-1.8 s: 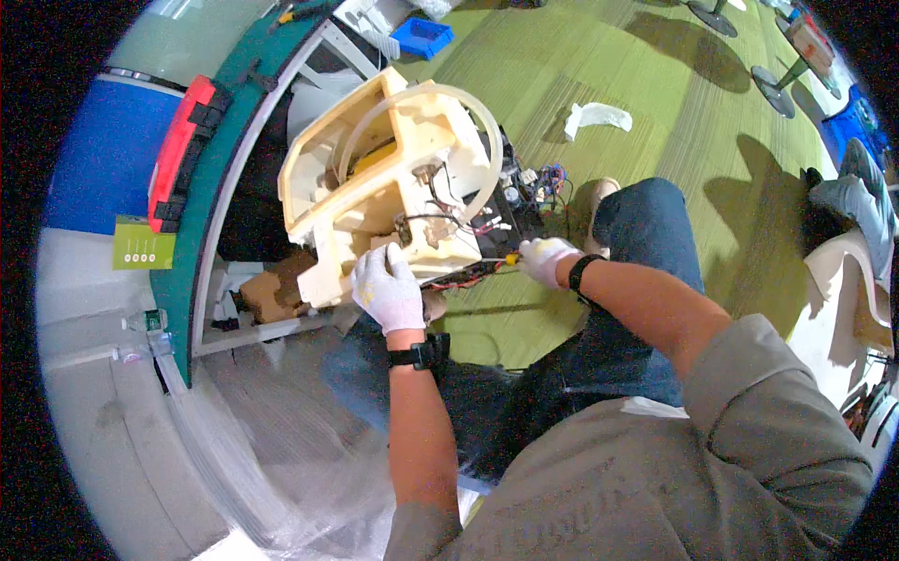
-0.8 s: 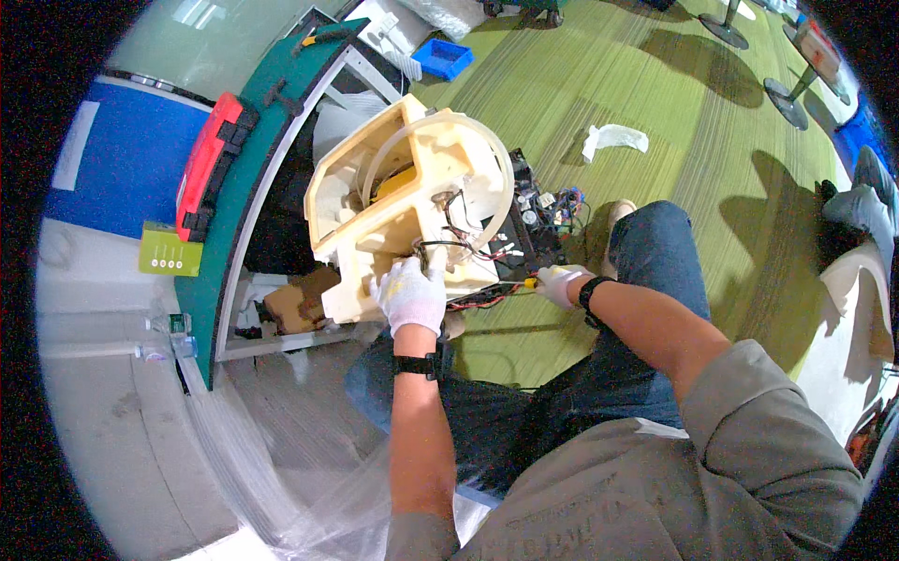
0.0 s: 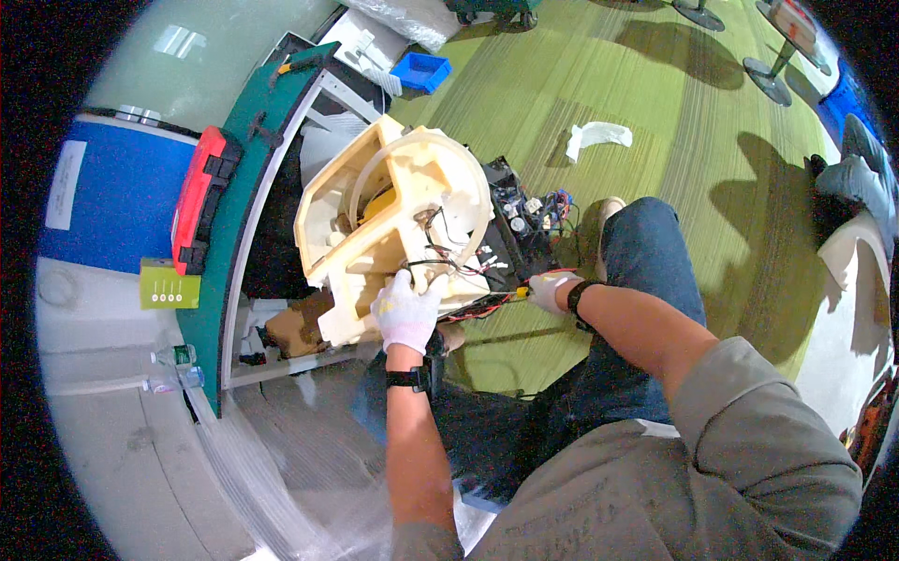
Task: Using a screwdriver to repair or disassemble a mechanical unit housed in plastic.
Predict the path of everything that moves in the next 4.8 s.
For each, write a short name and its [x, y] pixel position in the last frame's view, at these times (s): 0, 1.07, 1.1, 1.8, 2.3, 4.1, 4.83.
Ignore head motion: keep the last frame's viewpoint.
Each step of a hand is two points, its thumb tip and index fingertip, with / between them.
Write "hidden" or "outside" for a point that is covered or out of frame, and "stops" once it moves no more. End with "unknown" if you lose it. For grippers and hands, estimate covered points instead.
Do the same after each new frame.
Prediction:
yellow and black screwdriver: [521, 292] [524, 290] [523, 289] [523, 289] [521, 291] [528, 247] [534, 249]
left hand: [440, 282]/[417, 285] [440, 278]/[415, 284] [440, 278]/[415, 283] [439, 276]/[411, 282] [438, 278]/[412, 282] [447, 292]/[417, 277] [471, 328]/[464, 326]
right hand: [530, 298]/[540, 292] [533, 296]/[539, 288] [533, 296]/[539, 288] [530, 298]/[541, 290] [533, 298]/[542, 290] [527, 259]/[535, 256] [534, 261]/[548, 264]

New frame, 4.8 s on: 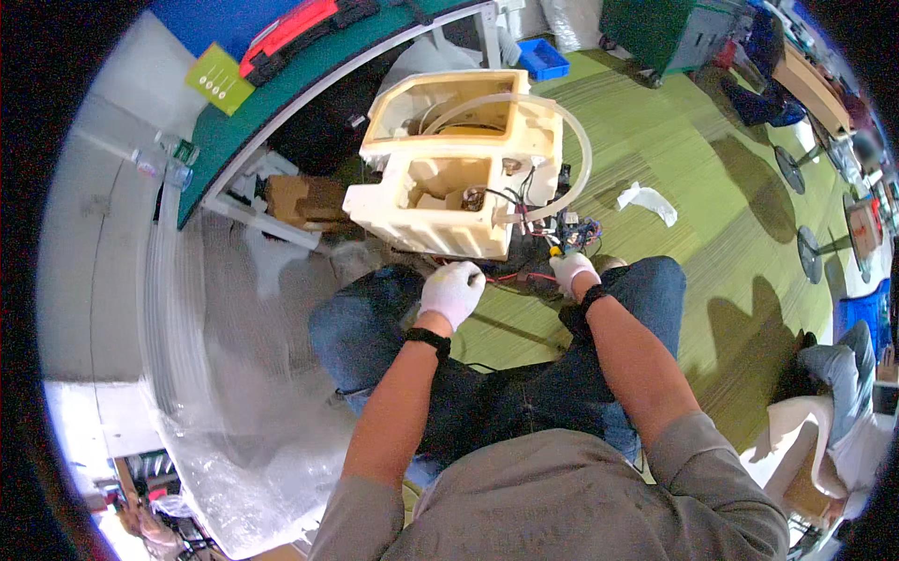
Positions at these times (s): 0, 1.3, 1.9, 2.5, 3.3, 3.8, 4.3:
yellow and black screwdriver: [555, 251] [556, 263] [537, 276] [553, 256] [567, 222] [556, 230] [556, 234]
left hand: [480, 277]/[472, 274] [472, 295]/[467, 297] [461, 297]/[462, 298] [507, 305]/[499, 302] [515, 305]/[507, 301] stops
right hand: [550, 260]/[558, 270] [559, 267]/[565, 274] [537, 283]/[545, 290] [554, 256]/[559, 262] [562, 246]/[573, 232] [558, 251]/[564, 244] [555, 254]/[563, 247]

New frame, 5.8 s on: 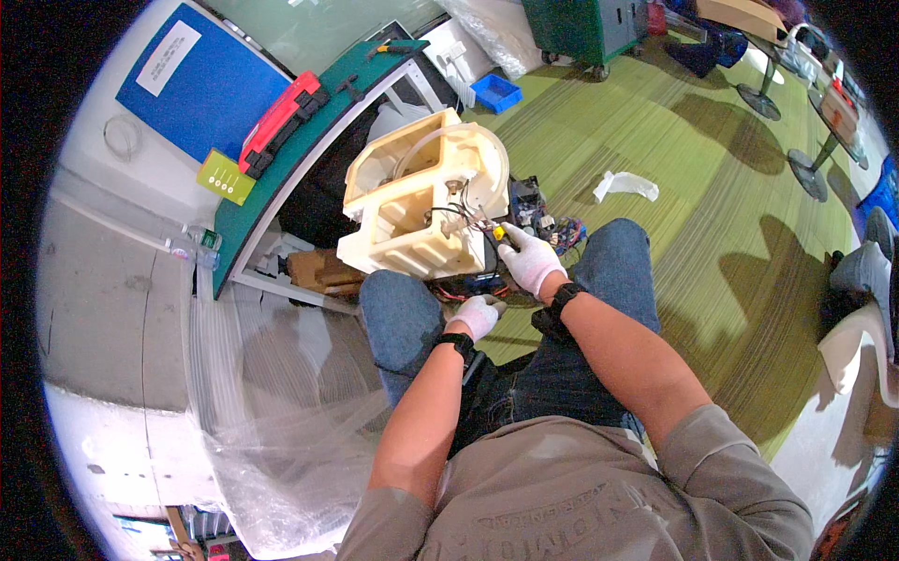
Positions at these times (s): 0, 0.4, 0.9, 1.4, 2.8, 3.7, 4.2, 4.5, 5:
yellow and black screwdriver: [499, 233] [506, 225] [483, 252] [473, 253] [495, 277] [493, 283] [490, 285] [493, 284] [498, 281]
left hand: [503, 306]/[497, 304] [504, 306]/[498, 305] [504, 304]/[502, 306] [486, 313]/[483, 311] [507, 307]/[502, 301] [507, 307]/[501, 305] [504, 308]/[499, 304] [503, 309]/[499, 307] [476, 314]/[471, 315]
right hand: [505, 244]/[509, 223] [508, 241]/[514, 220] [492, 263]/[490, 245] [479, 265]/[478, 249] [501, 286]/[510, 281] [500, 287]/[510, 283] [497, 289]/[508, 286] [499, 291]/[508, 288] [507, 288]/[516, 288]

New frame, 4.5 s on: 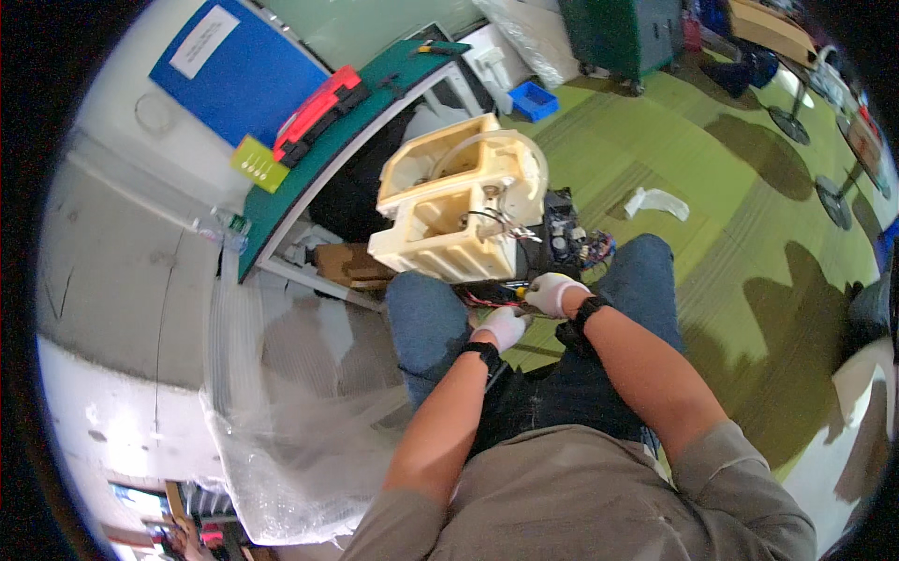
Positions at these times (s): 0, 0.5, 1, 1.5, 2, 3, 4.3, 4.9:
yellow and black screwdriver: [521, 292] [526, 289] [557, 284] [555, 275] [560, 272] [558, 271] [548, 268] [559, 266]
left hand: [529, 317]/[525, 315] [501, 321]/[496, 321] [497, 315]/[497, 320] [516, 309]/[520, 314] [523, 300]/[524, 304] [525, 298]/[529, 304] [520, 304]/[521, 308] [511, 300]/[514, 306]
right hand: [527, 299]/[535, 296] [535, 297]/[544, 298] [553, 291]/[565, 292] [556, 279]/[564, 276] [565, 271]/[571, 271] [563, 269]/[566, 276] [553, 272]/[552, 265] [558, 271]/[564, 264]

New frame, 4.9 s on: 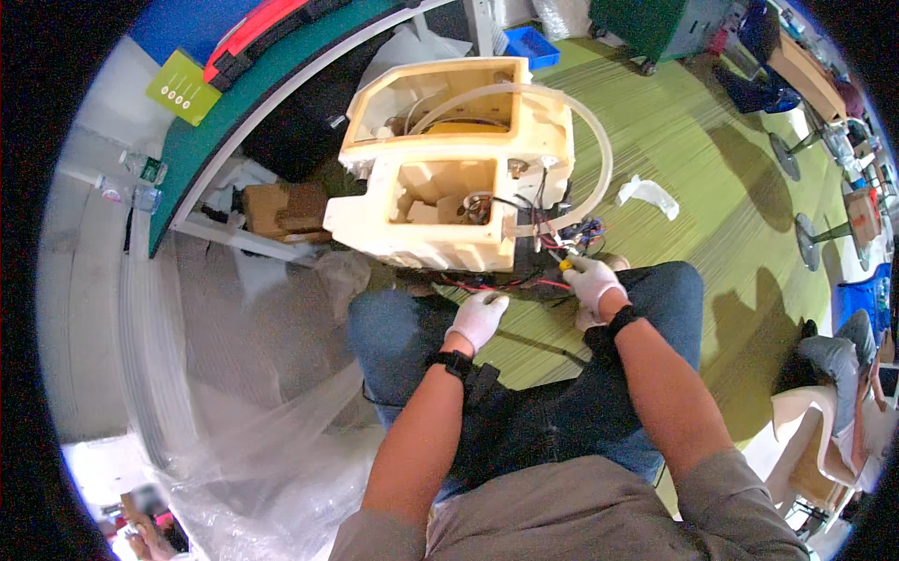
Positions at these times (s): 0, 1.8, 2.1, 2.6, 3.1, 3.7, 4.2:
small cream plastic piece: hidden [388, 269] [385, 272] [270, 215] hidden hidden hidden
left hand: [504, 299]/[503, 302] [379, 266]/[382, 268] [378, 266]/[382, 266] [270, 221]/[274, 209] [409, 212]/[407, 181] [488, 273]/[487, 268] [485, 288]/[487, 288]

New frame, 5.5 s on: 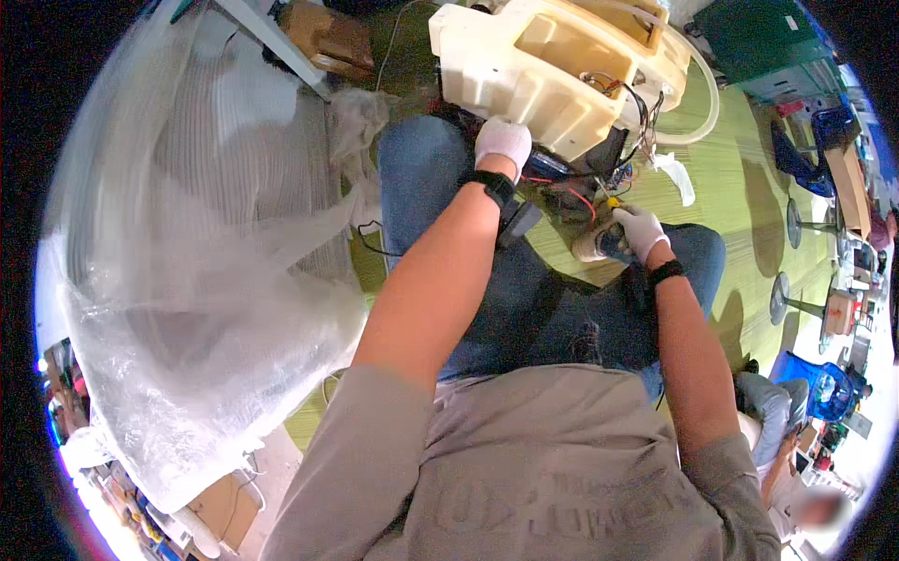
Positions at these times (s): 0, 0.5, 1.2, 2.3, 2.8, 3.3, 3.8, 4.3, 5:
yellow and black screwdriver: [614, 203] [612, 224] [610, 223] [622, 222] [610, 207] [626, 223] [617, 212] stops
left hand: [517, 129]/[517, 135] [494, 122]/[495, 123] [519, 118]/[521, 117] [544, 157]/[544, 161] [507, 161]/[509, 159] [540, 191]/[539, 191] [526, 191]/[516, 180] [532, 187]/[521, 174] [525, 190]/[520, 185]
right hand: [614, 212]/[613, 214] [596, 227]/[598, 224] [612, 235]/[614, 227] [626, 233]/[626, 230] [616, 215]/[611, 217] [629, 230]/[627, 234] [622, 222]/[619, 225] stops

